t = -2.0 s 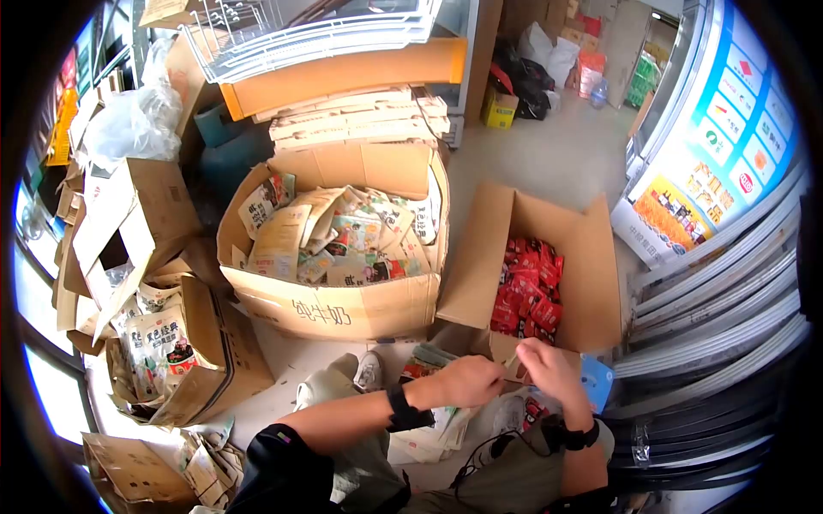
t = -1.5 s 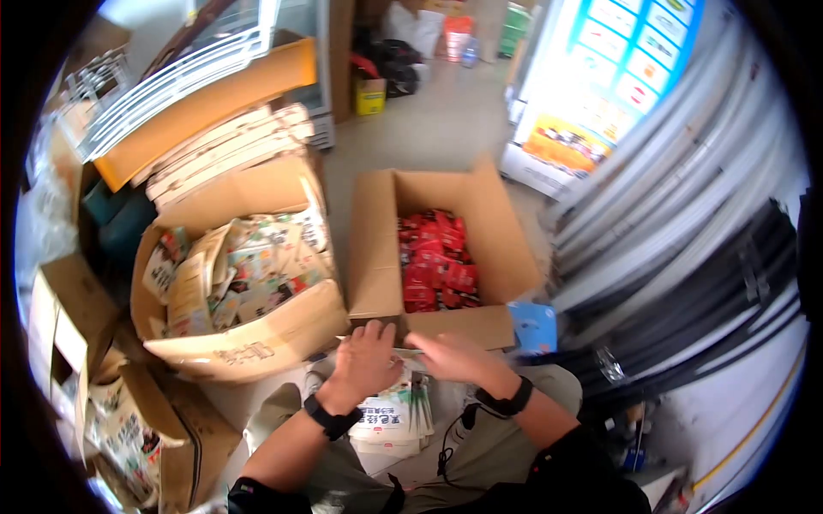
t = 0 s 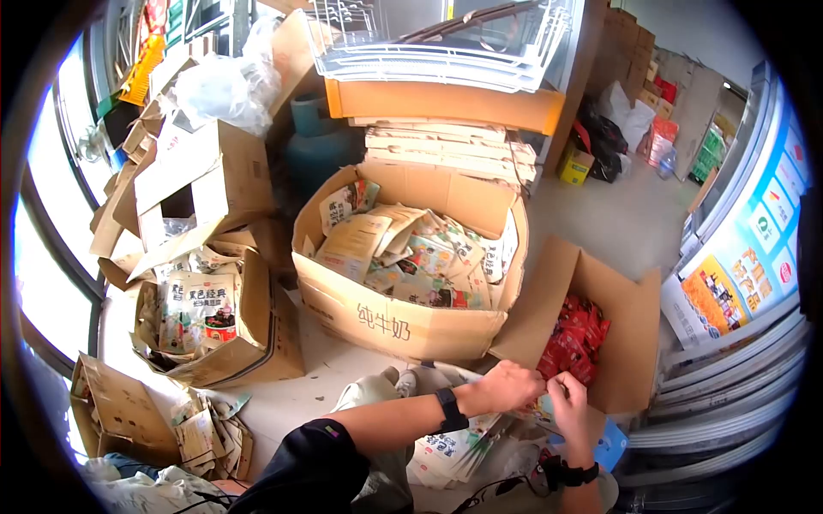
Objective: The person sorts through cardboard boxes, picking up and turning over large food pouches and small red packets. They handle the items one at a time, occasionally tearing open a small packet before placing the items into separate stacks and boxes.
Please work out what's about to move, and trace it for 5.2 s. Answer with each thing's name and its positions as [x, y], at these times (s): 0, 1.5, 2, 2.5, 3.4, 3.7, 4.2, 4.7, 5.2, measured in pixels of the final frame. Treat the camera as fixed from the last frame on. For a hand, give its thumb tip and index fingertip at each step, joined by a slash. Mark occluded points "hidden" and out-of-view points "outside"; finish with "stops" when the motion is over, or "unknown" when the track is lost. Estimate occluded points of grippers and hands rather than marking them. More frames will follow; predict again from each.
large cream printed food pouch: [540, 409] [540, 401] [529, 391] [544, 391] [576, 385] [589, 370] [590, 363] [559, 362] [496, 414]
left hand: [531, 390]/[531, 385] [534, 401]/[543, 394] [535, 379]/[535, 376] [543, 378]/[542, 376] [581, 325]/[581, 321] [574, 348]/[569, 337] [572, 347]/[573, 343] [545, 342]/[554, 333] [501, 310]/[501, 302]
right hand: [550, 376]/[553, 386] [574, 375]/[571, 378] [638, 381]/[632, 387] [597, 386]/[596, 379] [624, 385]/[612, 385] [633, 369]/[623, 366] [637, 359]/[625, 354] [625, 360]/[620, 348] [533, 389]/[527, 392]

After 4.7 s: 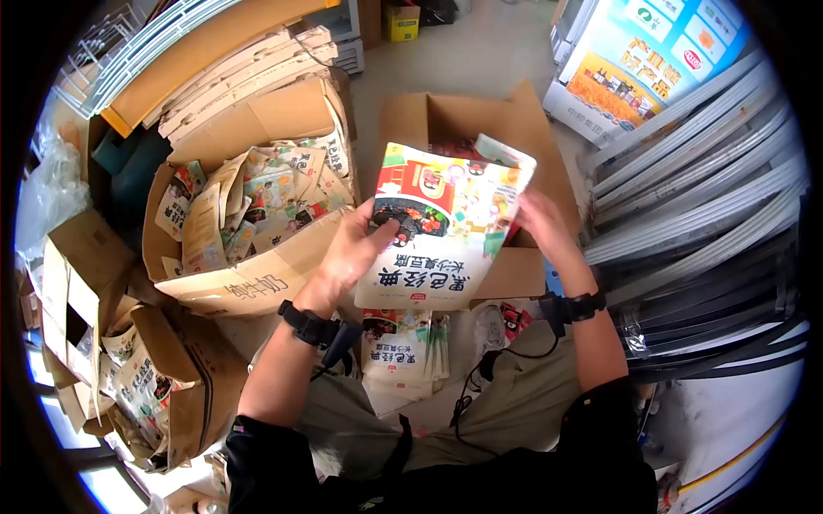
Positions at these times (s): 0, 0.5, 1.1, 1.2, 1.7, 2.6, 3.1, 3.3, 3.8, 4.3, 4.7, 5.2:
large cream printed food pouch: [437, 229] [401, 316] [400, 335] [381, 332] [394, 326] [403, 337] stops
small red snack packet: hidden hidden hidden hidden hidden hidden [477, 210] [458, 195] [444, 262] [435, 282] [447, 268] [447, 263]
left hand: [396, 220]/[403, 203] [323, 214]/[323, 205] [325, 230]/[330, 224] [322, 231]/[327, 225] [331, 238]/[333, 237] [391, 241]/[384, 240] [404, 238]/[399, 234] [401, 232]/[396, 221] [423, 249]/[423, 245] [434, 251]/[428, 253] [437, 245]/[429, 249] [438, 246]/[432, 246]
right hand: [517, 193]/[506, 180] [424, 273]/[422, 277] [417, 316]/[407, 296] [408, 317]/[397, 301] [423, 292]/[432, 277] [497, 214]/[499, 208] [489, 214]/[492, 213] [469, 186]/[475, 195] [463, 236]/[464, 238] [439, 235]/[457, 244] [438, 221]/[455, 236] [444, 223]/[457, 236]

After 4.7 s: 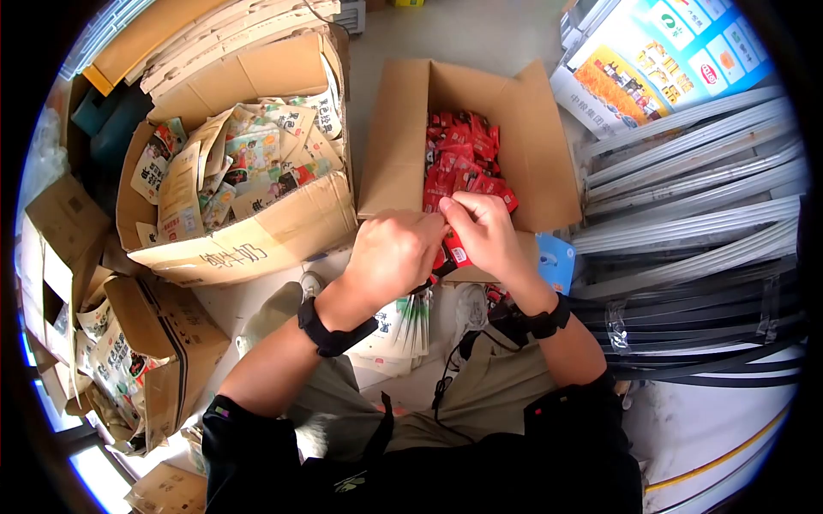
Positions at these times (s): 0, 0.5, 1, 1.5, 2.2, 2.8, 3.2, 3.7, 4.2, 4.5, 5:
small red snack packet: [449, 252] [449, 247] [453, 227] [458, 218] [450, 227] [455, 244] [452, 260] [461, 248] [458, 248] [460, 234] [443, 231]
left hand: [440, 227]/[431, 229] [441, 228]/[435, 227] [437, 229]/[438, 226] [444, 237]/[445, 235] [440, 204]/[455, 199] [446, 232]/[443, 229] [447, 232]/[442, 232] [448, 227]/[445, 228] [453, 235]/[445, 236] [443, 234]/[443, 236] [438, 210]/[426, 218]
right hand: [443, 200]/[459, 218] [449, 202]/[461, 218] [455, 190]/[465, 206] [465, 184]/[470, 199] [478, 202]/[479, 208] [481, 212]/[475, 196] [464, 226]/[468, 223] [454, 209]/[456, 220] [460, 214]/[466, 220] [455, 204]/[463, 214] [524, 166]/[518, 177]

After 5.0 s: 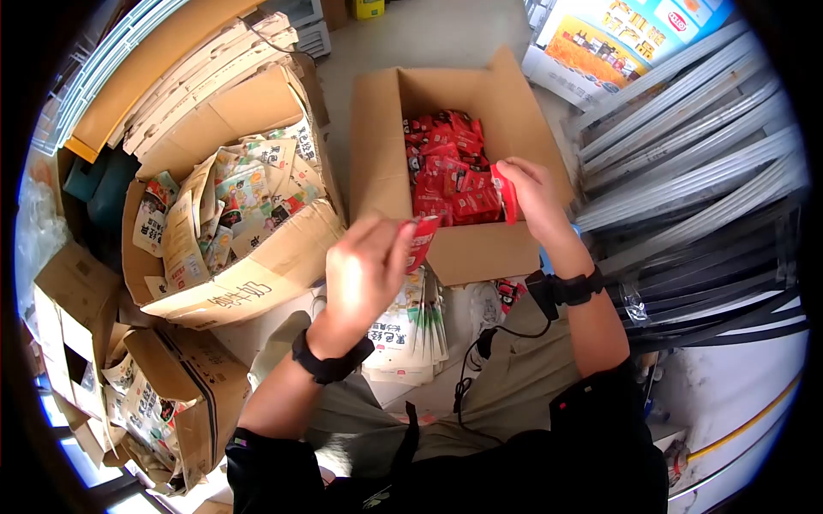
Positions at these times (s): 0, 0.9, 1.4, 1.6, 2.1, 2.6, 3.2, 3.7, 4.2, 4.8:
small red snack packet: [418, 242] [436, 240] [441, 240] [459, 251] [468, 275] [428, 291] [441, 384] [444, 380] [454, 377] [460, 367]
torn piece of red packet: [505, 194] [526, 293] [520, 296] [512, 297] stops
left hand: [408, 222]/[399, 232] [425, 218]/[439, 208] [439, 245]/[442, 225] [458, 260]/[459, 229] [454, 297]/[451, 249] [409, 307]/[416, 294] [408, 345]/[414, 327] [422, 351]/[422, 350] [424, 348]/[423, 341] [422, 338]/[431, 325]
right hand: [497, 157]/[494, 170] [534, 286]/[536, 289] [524, 280]/[524, 290] [506, 279]/[510, 290] [472, 304]/[466, 281] [439, 301]/[430, 285] [459, 347]/[444, 324] [454, 354]/[454, 355] [456, 341]/[457, 339] [472, 340]/[464, 324]

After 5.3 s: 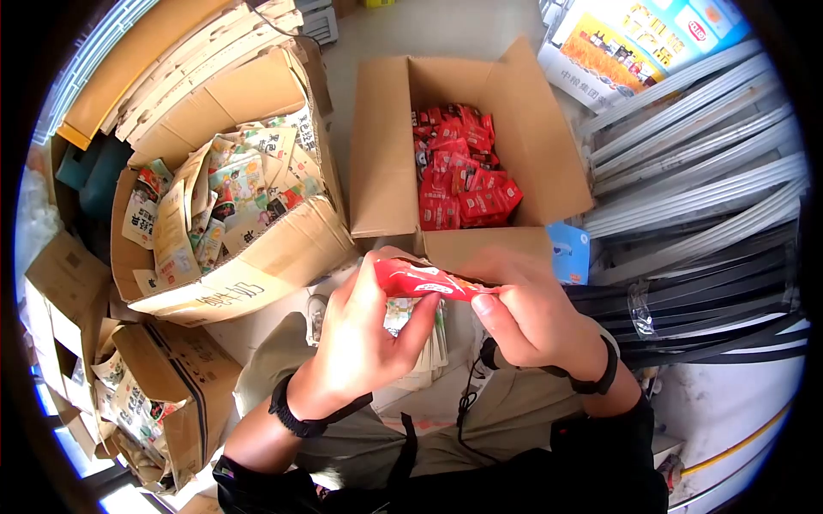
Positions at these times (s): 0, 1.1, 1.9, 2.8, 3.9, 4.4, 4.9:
small red snack packet: [435, 280] [428, 252] [404, 246] [414, 248] [458, 330] [413, 341] [420, 339]
torn piece of red packet: [518, 304] [518, 304] [515, 316] [518, 316] [626, 344] [602, 340] [578, 334]
left hand: [427, 295]/[419, 266] [426, 268]/[420, 234] [403, 262]/[400, 233] [405, 262]/[406, 233] [413, 315]/[416, 313] [376, 328]/[371, 324] [386, 322]/[372, 322]
right hand: [473, 296]/[467, 278] [533, 309]/[530, 309] [519, 290]/[529, 292] [531, 288]/[533, 290] [647, 344]/[668, 333] unknown

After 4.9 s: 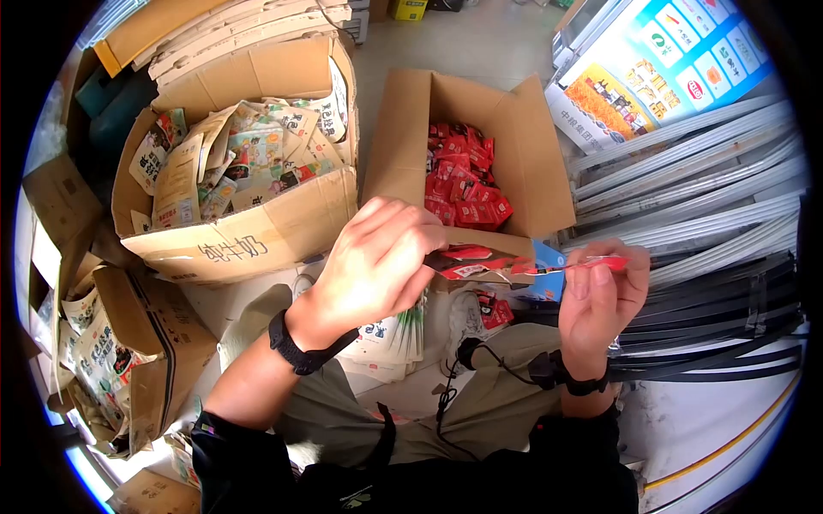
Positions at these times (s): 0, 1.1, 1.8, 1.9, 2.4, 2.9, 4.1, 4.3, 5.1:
small red snack packet: [464, 262] [461, 264] [456, 264] [457, 266] [455, 277] [462, 280] [459, 227] [461, 221] [454, 274]
torn piece of red packet: [579, 265] [577, 265] [551, 292] [555, 295] [559, 305] [534, 290] [484, 304] [485, 306] [505, 289]
left hand: [432, 252]/[434, 239] [431, 252]/[432, 239] [433, 258]/[429, 243] [428, 260]/[425, 247] [433, 268]/[428, 253] [435, 270]/[435, 264] [434, 241]/[430, 216] [436, 234]/[431, 213] [440, 273]/[437, 257]
right hand: [596, 265]/[610, 256] [588, 267]/[603, 256] [557, 298]/[583, 289] [557, 301]/[584, 292] [558, 298]/[584, 296] [539, 289]/[556, 283] [493, 299]/[493, 309] [492, 313]/[493, 317] [464, 292]/[457, 287]

